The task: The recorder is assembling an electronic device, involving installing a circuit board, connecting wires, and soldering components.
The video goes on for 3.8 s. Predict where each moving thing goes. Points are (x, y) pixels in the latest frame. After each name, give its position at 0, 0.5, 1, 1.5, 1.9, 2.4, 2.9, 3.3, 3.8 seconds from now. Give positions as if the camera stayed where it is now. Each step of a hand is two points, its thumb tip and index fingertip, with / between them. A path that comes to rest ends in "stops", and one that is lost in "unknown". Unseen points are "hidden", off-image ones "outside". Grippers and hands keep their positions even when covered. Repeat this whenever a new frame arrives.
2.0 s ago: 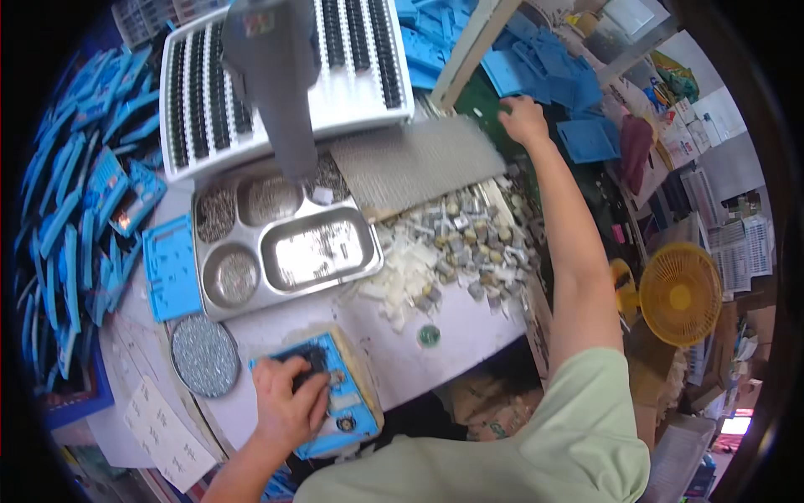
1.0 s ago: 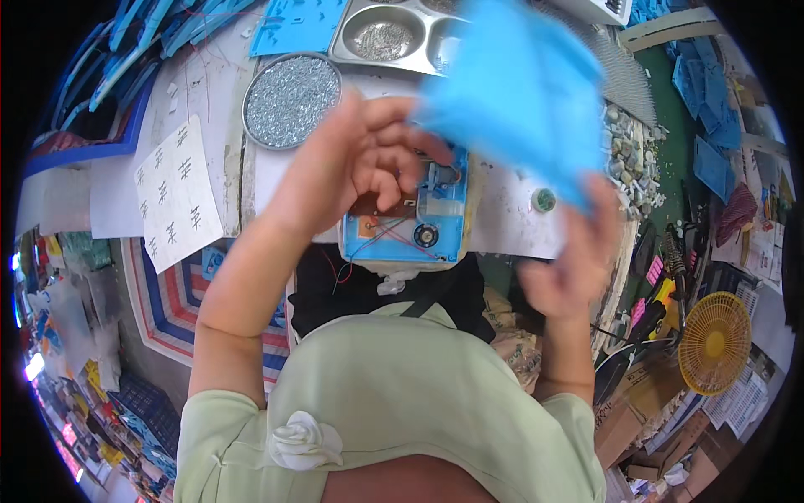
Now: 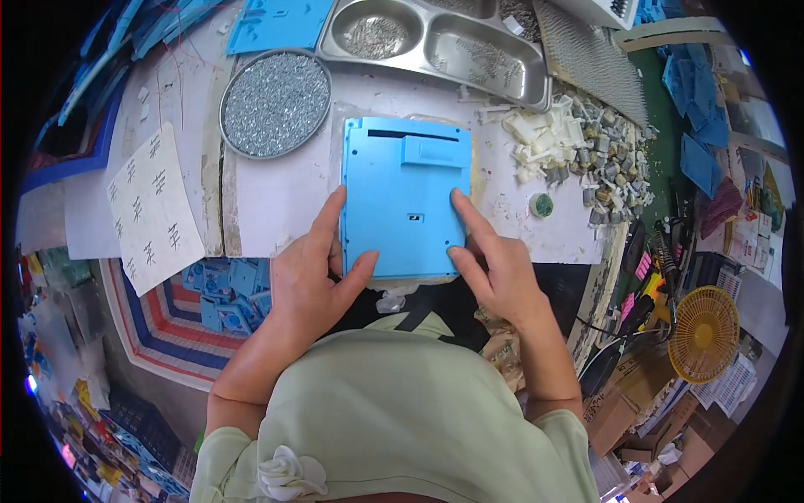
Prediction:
left hand: (369, 256)/(335, 186) (266, 133)/(261, 118) (266, 120)/(260, 122) (363, 148)/(342, 153) (282, 114)/(269, 110) (255, 115)/(246, 115) (448, 203)/(448, 193) (437, 212)/(443, 197) (434, 324)/(426, 315)
right hand: (450, 254)/(459, 190) (467, 241)/(453, 199) (289, 91)/(302, 81) (478, 107)/(476, 110) (466, 129)/(459, 120) (288, 80)/(298, 78) (406, 49)/(408, 40) (511, 187)/(515, 179) (437, 319)/(441, 295)

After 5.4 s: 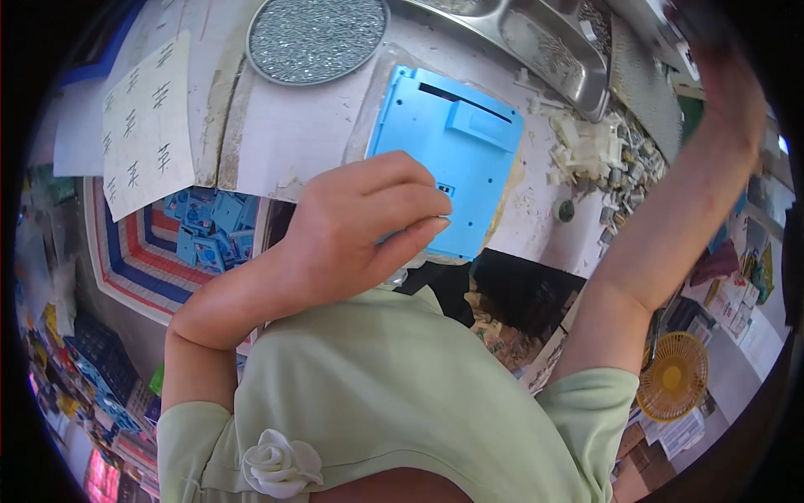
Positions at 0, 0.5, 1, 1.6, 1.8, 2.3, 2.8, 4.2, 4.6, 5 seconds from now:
grey electric screwdriver: hidden (701, 302) (702, 193) (657, 344) (640, 358) (621, 356) (574, 398) (700, 180) (719, 176) (699, 275)
left hand: (422, 224)/(439, 212) (448, 229)/(463, 214) (318, 44)/(316, 26) (298, 5)/outside (294, 9)/(284, 3) (375, 122)/(378, 112) (438, 198)/(451, 187) (436, 209)/(427, 201) (444, 216)/(436, 203) (435, 199)/(429, 179)

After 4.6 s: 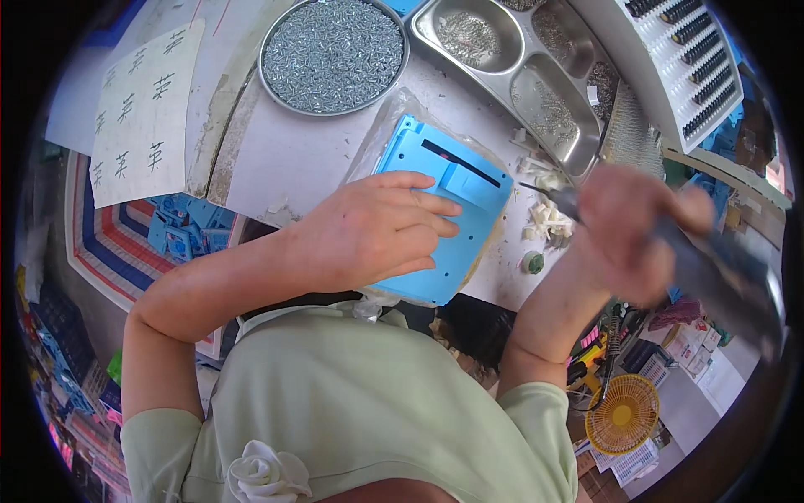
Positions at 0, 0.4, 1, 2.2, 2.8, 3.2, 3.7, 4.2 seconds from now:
grey electric screwdriver: (685, 258) (636, 370) (656, 145) (618, 353) (487, 402) (474, 371) outside (476, 450)
left hand: (424, 262)/(419, 250) (421, 249)/(419, 233) (334, 68)/(332, 52) (378, 185)/(377, 170) (330, 67)/(321, 67) (332, 77)/(322, 70) (362, 269)/(360, 265) (344, 256)/(384, 243)
right hand: (641, 279)/(669, 222) (563, 413)/(609, 360) (543, 108)/(565, 59) (541, 327)/(563, 198) (347, 346)/(386, 295) (327, 319)/(357, 287) outside/(511, 470) (372, 424)/(404, 358)

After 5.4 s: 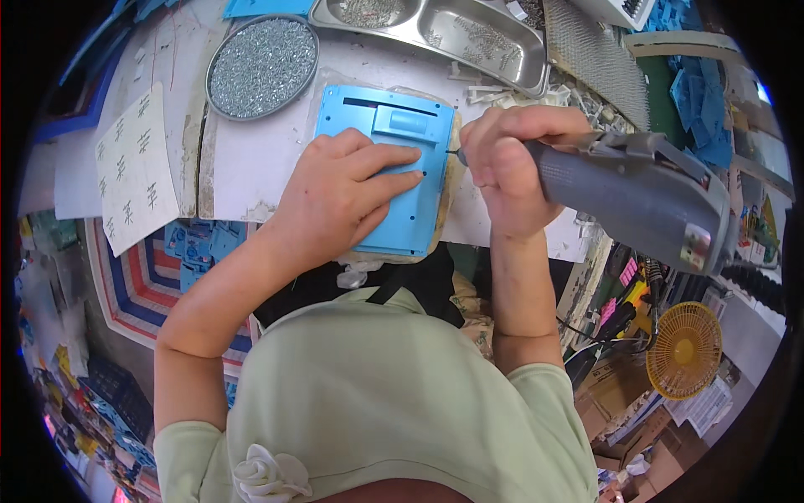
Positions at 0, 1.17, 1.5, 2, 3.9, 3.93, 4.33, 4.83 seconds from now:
grey electric screwdriver: (616, 189) (690, 147) (655, 100) (662, 93) hidden hidden hidden outside
left hand: (380, 199)/(416, 176) (181, 278)/(167, 287) unknown
right hand: (505, 147)/(517, 118) (635, 138)/(629, 83) (593, 98)/(601, 37) (607, 89)/(634, 45) (485, 198)/(477, 172) (479, 221)/(472, 197) (466, 275)/(457, 255) (347, 254)/(341, 232)

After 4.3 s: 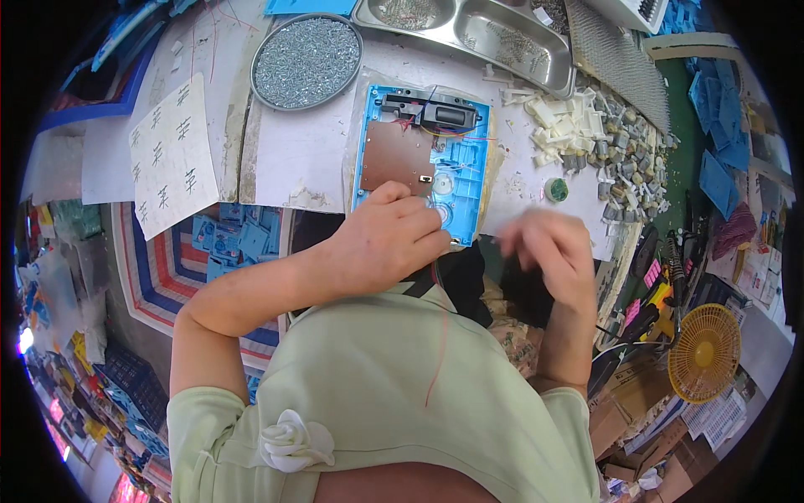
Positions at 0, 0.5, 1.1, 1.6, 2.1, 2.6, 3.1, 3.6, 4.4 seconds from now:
small round black speaker: hidden hidden hidden outside (572, 53) (438, 216) stops
small white plastic bracket: hidden hidden hidden hidden hidden hidden hidden (572, 171) (541, 221)
left hand: (424, 255)/(446, 238) (346, 245)/(336, 247) (355, 236)/(356, 222) (349, 246)/(352, 230) (350, 249)/(354, 233) (355, 246)/(360, 231) (350, 246)/(358, 232) (359, 216)/(375, 190) (424, 172)/(435, 158)
right hand: (500, 265)/(491, 246) (384, 244)/(381, 223) (389, 224)/(400, 210) outside (671, 36)/(670, 26) (450, 217)/(448, 204) (518, 182)/(530, 171) (572, 180)/(572, 178) (526, 231)/(537, 200)

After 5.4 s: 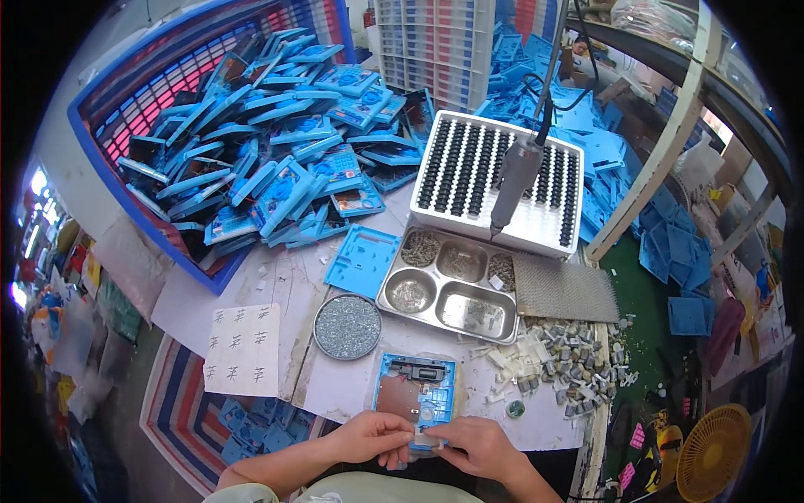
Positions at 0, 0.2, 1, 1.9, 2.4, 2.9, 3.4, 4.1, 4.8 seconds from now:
small white plastic bracket: (427, 438) (425, 436) (512, 423) (480, 424) (447, 419) (436, 415) (433, 413) (436, 413) (440, 412)
left hand: (406, 435)/(417, 438) (408, 432)/(411, 444) (436, 412)/(439, 401) (425, 409)/(423, 403) (421, 402)/(416, 396) (420, 400)/(416, 395) (418, 401)/(412, 394) (384, 461)/(377, 461) (374, 447)/(378, 437)
right hand: (435, 450)/(427, 434) (434, 449)/(431, 431) (517, 434)/(508, 416) (484, 432)/(482, 414) (463, 428)/(458, 414) (452, 423)/(450, 409) (451, 426)/(444, 411) (384, 448)/(385, 439) (440, 442)/(441, 429)

